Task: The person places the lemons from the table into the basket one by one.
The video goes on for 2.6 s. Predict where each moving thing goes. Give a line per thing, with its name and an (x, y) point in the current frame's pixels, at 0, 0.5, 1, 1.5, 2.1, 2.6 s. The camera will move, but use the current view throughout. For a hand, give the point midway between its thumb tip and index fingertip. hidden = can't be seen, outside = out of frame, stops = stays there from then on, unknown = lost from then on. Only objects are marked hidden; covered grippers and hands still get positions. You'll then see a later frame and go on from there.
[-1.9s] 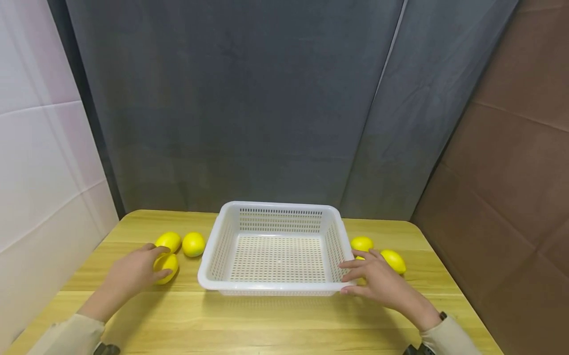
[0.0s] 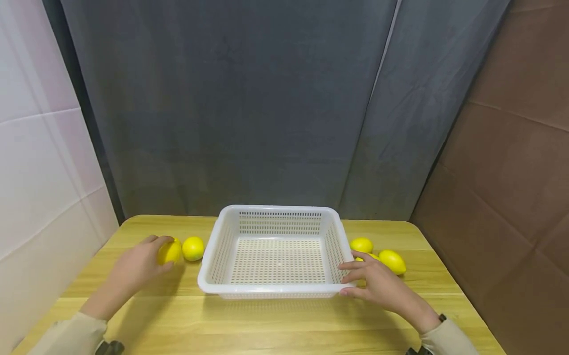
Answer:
yellow lemon: (170, 253) (172, 238) (174, 232) (178, 225) (191, 212) (216, 209)
left hand: (163, 252) (168, 235) (169, 230) (172, 223) (183, 211) (209, 209)

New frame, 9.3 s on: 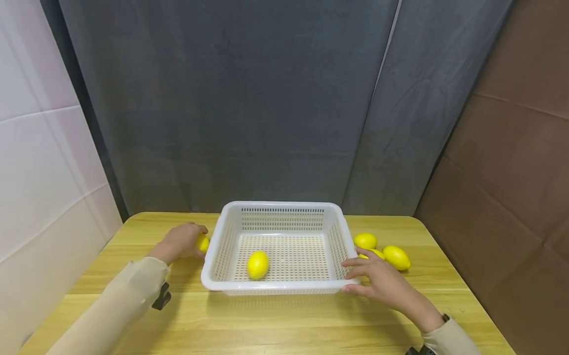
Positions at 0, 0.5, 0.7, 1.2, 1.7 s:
yellow lemon: (201, 243) (200, 234) (199, 228) (201, 216) (206, 211)
left hand: (197, 244) (194, 233) (194, 227) (195, 217) (201, 212)

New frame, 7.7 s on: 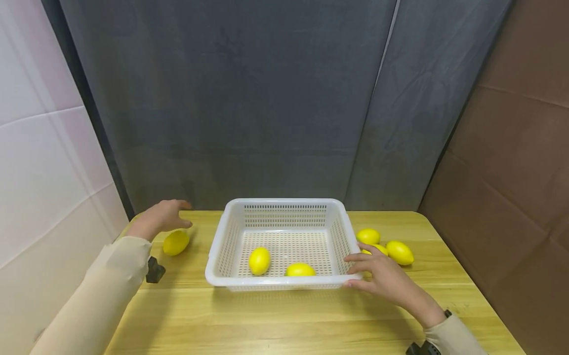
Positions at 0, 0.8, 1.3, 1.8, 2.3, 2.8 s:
yellow lemon: (176, 243) (176, 243) (177, 242) (178, 241) (182, 224) (189, 205)
left hand: (182, 216) (173, 233) (172, 236) (174, 236) (177, 221) (183, 205)

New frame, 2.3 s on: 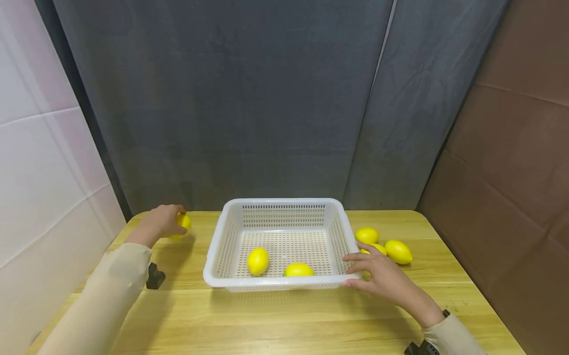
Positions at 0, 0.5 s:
yellow lemon: (180, 225) (187, 205)
left hand: (175, 221) (181, 205)

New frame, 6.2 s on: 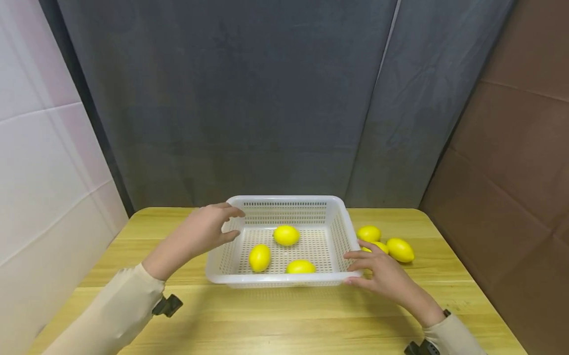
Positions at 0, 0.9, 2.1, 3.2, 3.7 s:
left hand: (230, 227) (215, 269) (211, 279) stops
right hand: (334, 276) (335, 277) (333, 272) (372, 240) (375, 241)

